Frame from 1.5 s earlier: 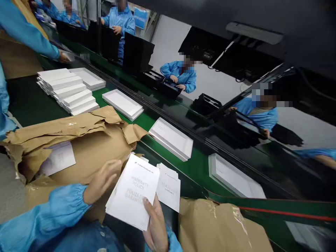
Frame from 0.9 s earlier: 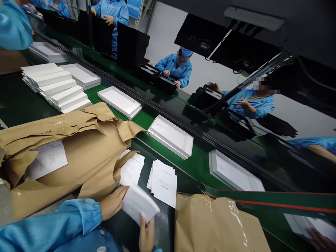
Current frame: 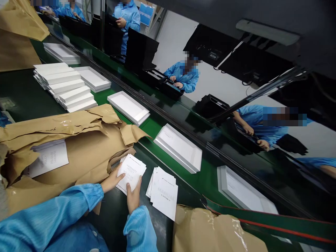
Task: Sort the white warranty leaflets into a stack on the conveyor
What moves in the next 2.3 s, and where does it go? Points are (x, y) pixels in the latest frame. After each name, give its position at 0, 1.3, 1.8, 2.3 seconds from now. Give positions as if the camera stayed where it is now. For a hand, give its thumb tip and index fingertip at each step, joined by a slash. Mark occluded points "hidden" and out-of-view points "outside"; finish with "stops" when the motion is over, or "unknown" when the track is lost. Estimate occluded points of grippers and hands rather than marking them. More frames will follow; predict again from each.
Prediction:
white warranty leaflet: hidden (131, 180) (127, 186) (134, 191)
left hand: (124, 173)/(125, 164) (125, 179)/(126, 178) (119, 188)/(119, 183) (125, 194)/(126, 181)
right hand: (129, 183)/(140, 177) (127, 200)/(134, 189) (157, 209)/(159, 200) unknown

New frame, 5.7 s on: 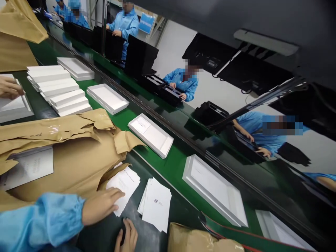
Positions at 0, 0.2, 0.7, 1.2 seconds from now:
white warranty leaflet: (121, 191) (121, 191) (126, 199) (113, 216)
left hand: (117, 203)/(127, 194) (106, 214)/(120, 198) (109, 212)/(117, 194) (106, 215)/(106, 213)
right hand: (125, 228)/(123, 220) (125, 214)/(130, 204) (133, 221)/(132, 216) (151, 221)/(160, 211)

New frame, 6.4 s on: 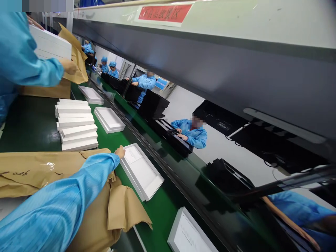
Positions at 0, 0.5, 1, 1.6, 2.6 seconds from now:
left hand: (126, 150)/(124, 149) outside outside outside outside

